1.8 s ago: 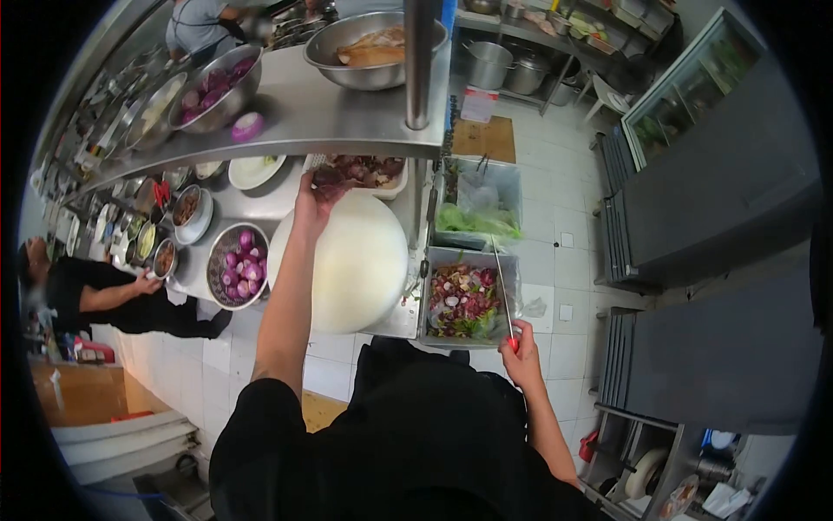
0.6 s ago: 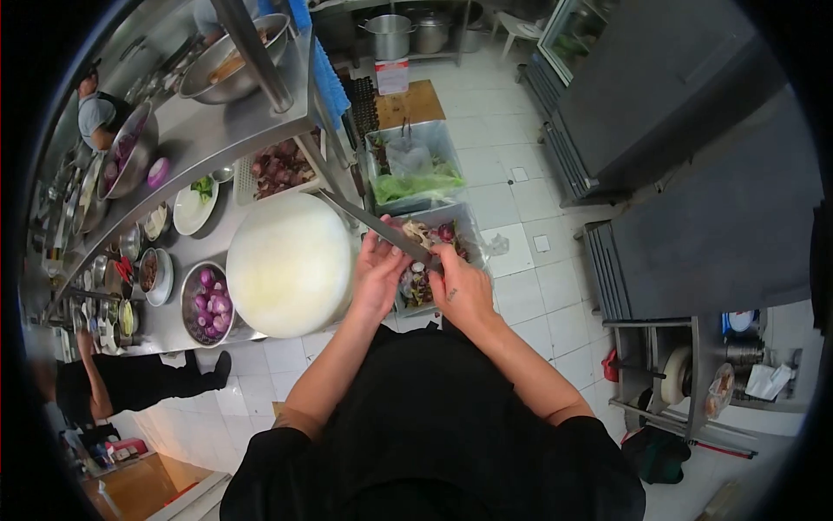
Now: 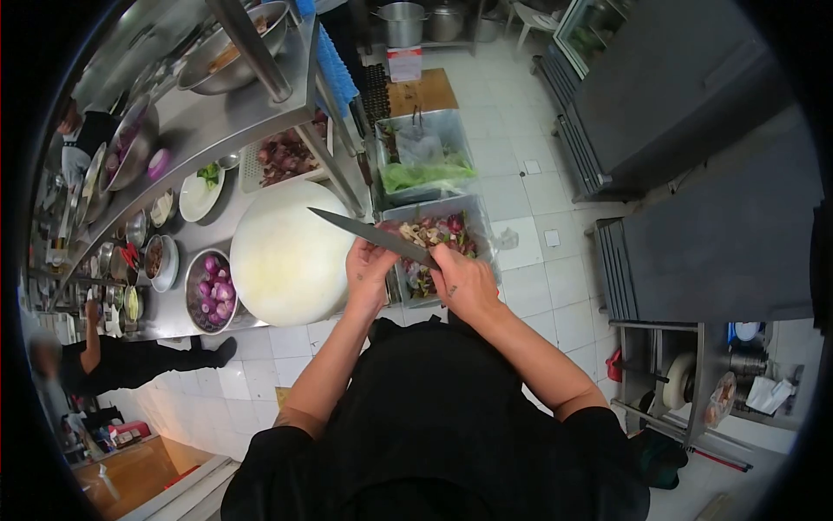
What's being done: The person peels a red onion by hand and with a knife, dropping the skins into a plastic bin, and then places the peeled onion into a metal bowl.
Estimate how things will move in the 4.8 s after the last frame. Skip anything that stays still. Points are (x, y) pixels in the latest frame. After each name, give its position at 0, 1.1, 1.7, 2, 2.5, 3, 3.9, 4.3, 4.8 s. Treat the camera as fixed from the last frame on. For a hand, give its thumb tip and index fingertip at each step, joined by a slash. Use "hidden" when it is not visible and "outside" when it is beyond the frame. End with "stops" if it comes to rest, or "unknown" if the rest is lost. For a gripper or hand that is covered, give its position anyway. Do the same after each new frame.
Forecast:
red-handled chef's knife: (383, 240) (443, 263) (438, 238) (422, 250) (440, 237) (379, 257) (402, 264) (453, 251) (435, 244)
red onion: (380, 237) (409, 269) (403, 242) (407, 253) (398, 253) (389, 265) (406, 269) (413, 272) (385, 274)
left hand: (396, 247)/(385, 225) (408, 275)/(406, 258) (385, 242)/(406, 238) (386, 247)/(407, 240) (374, 249)/(387, 234) (389, 258)/(398, 248) (407, 264)/(413, 258) (400, 264)/(414, 259) (365, 268)/(379, 255)
right hand: (434, 271)/(441, 258) (474, 297)/(479, 289) (467, 281)/(473, 273) (445, 278)/(450, 269) (459, 279)/(466, 279) (429, 287)/(436, 274) (448, 289)/(455, 281) (483, 289)/(489, 282) (449, 275)/(447, 270)

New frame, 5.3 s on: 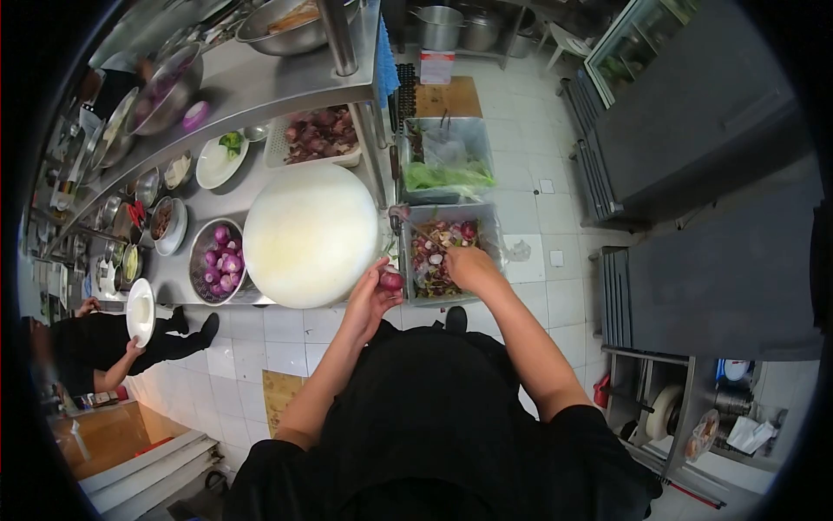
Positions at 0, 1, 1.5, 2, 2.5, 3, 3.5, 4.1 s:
red-handled chef's knife: (427, 236) (449, 217) (438, 213) (445, 213) (429, 234) (429, 237) (409, 239) (399, 240)
red onion: (391, 280) (430, 244) (424, 250) (433, 253) (419, 260) (420, 263) (431, 238) (428, 244)
left hand: (372, 270)/(386, 260) (410, 237)/(444, 237) (408, 244)/(438, 240) (420, 251)/(446, 240) (416, 280)/(423, 243) (415, 281)/(422, 243) (416, 239)/(435, 228) (415, 251)/(436, 242)
right hand: (450, 256)/(452, 257) (455, 273)/(458, 267) (449, 274)/(452, 266) (457, 276)/(463, 270) (459, 296)/(467, 289) (455, 294)/(462, 285) (440, 289)/(454, 240) (432, 290)/(447, 237)

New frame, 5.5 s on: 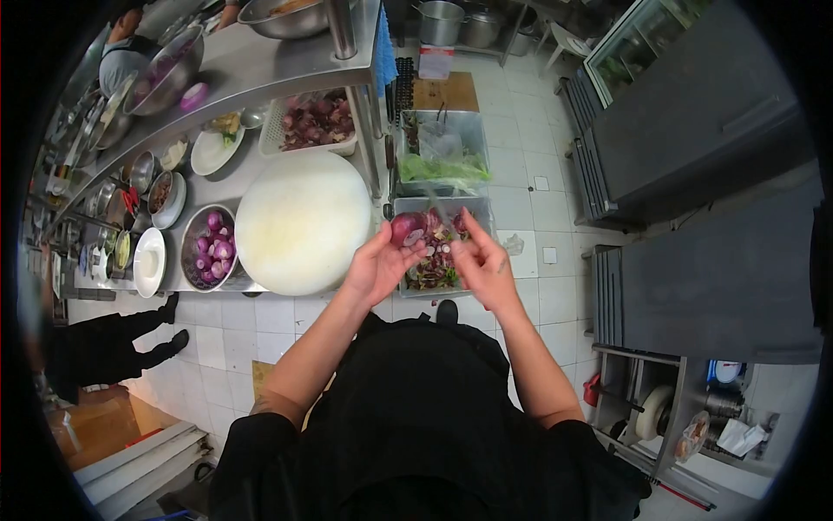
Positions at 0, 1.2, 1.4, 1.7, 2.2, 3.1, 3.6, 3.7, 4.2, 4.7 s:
red-handled chef's knife: (446, 224) (401, 219) (411, 226) (377, 242) (390, 218) (414, 239) (413, 232) (382, 227) (418, 214) (434, 241)
red onion: (409, 229) (403, 244) (400, 240) (399, 234) (389, 240) (399, 233) (397, 230) (403, 225) (399, 229) (409, 222)
left hand: (383, 221)/(414, 219) (394, 239)/(410, 216) (388, 234)/(404, 214) (387, 246)/(396, 213) (380, 236)/(393, 209) (396, 235)/(401, 211) (396, 233)/(398, 213) (398, 238)/(401, 213) (401, 236)/(401, 208) (393, 217)/(408, 208)
right hand: (450, 249)/(462, 212) (429, 266)/(435, 224) (434, 270)/(443, 224) (417, 285)/(420, 232) (419, 271)/(437, 221) (422, 262)/(418, 234) (428, 258)/(433, 225) (417, 266)/(423, 223) (437, 242)/(424, 238) (434, 252)/(447, 215)

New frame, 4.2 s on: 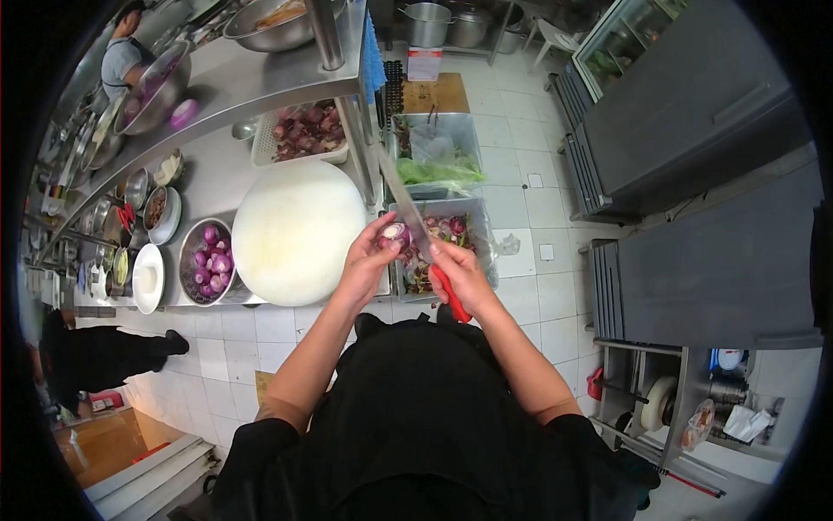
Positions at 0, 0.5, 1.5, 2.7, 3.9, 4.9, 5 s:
red-handled chef's knife: (413, 221) (430, 247) (393, 221) (451, 208) (418, 225) (427, 208) (414, 223)
red onion: (394, 237) (404, 229) (405, 252) (402, 230) (405, 235) (393, 237) (391, 236)
left hand: (397, 243)/(395, 215) (388, 225)/(403, 215) (394, 236)/(413, 233) (383, 231)/(405, 219) (400, 242)/(404, 215) (393, 239)/(397, 217) (389, 238)/(393, 216)
right hand: (433, 248)/(420, 245) (430, 258)/(442, 220) (421, 260)/(424, 226) (454, 233)/(453, 217) (426, 252)/(426, 225) (433, 252)/(437, 221) (430, 260)/(434, 223)

